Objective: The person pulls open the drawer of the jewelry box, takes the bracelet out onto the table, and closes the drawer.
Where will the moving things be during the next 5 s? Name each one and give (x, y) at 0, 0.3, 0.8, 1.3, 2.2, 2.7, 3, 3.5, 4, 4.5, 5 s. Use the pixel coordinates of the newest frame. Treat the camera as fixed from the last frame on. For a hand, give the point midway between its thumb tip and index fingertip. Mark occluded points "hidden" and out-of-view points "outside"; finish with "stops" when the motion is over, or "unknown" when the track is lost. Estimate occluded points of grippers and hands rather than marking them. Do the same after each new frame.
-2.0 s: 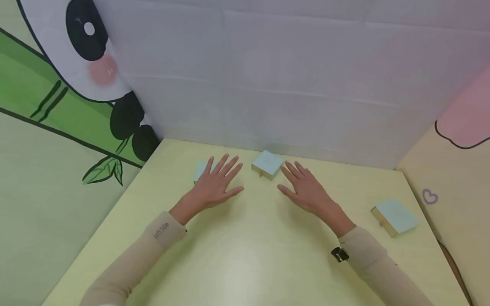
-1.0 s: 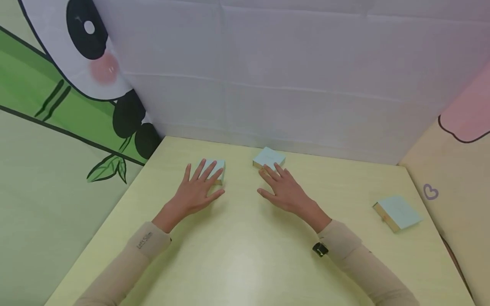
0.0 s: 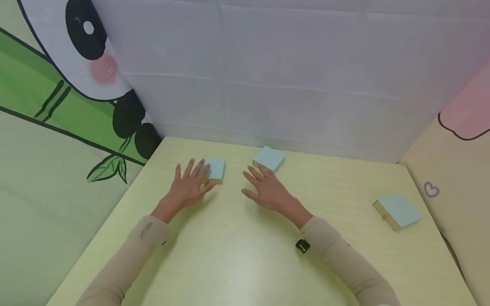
right hand: (238, 181) (235, 182) (232, 181) (228, 187) (229, 185) (231, 182) (233, 181) unknown

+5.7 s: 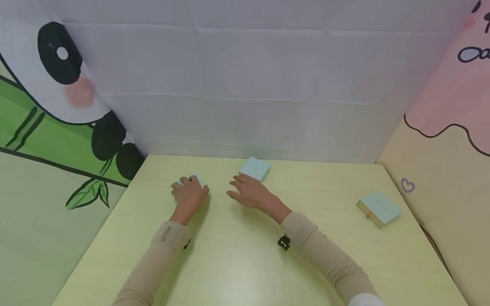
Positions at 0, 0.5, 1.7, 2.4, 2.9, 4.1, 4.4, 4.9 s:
left hand: (192, 182) (193, 187) (185, 189) (174, 176) (182, 188) stops

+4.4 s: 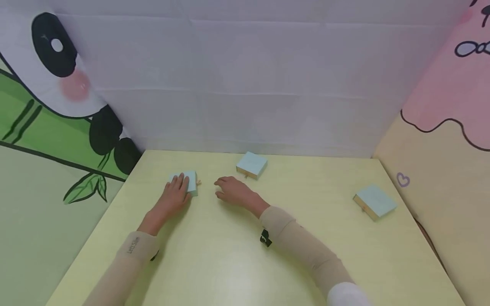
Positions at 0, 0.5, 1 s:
right hand: (210, 187) (195, 181) (191, 181)

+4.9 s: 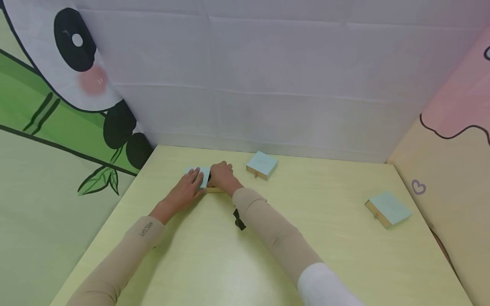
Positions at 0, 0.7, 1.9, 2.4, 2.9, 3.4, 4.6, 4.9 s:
silver bangle bracelet: hidden (219, 184) (220, 201) (221, 196) stops
right hand: (206, 182) (209, 190) (209, 202) (225, 181) (226, 176) (218, 177) (214, 179) (227, 183)

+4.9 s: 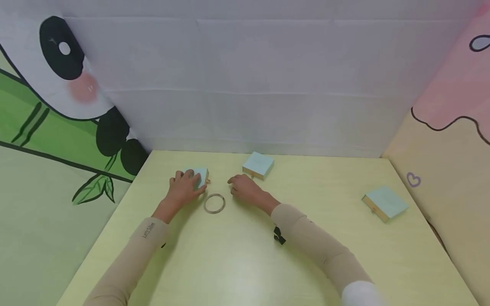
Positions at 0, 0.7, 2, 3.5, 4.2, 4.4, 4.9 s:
left hand: (197, 181) (206, 189) (204, 176) (259, 171) (262, 172) stops
right hand: (224, 185) (235, 185) (273, 185) (298, 184) (293, 185) (290, 186) (286, 182)

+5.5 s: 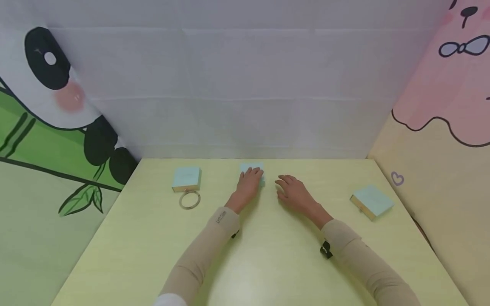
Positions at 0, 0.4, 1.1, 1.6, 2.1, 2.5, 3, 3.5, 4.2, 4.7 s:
right hand: (270, 186) (271, 188) (270, 186) (269, 183) (268, 184) (267, 183) (259, 175) (259, 175) (277, 176) (275, 172)

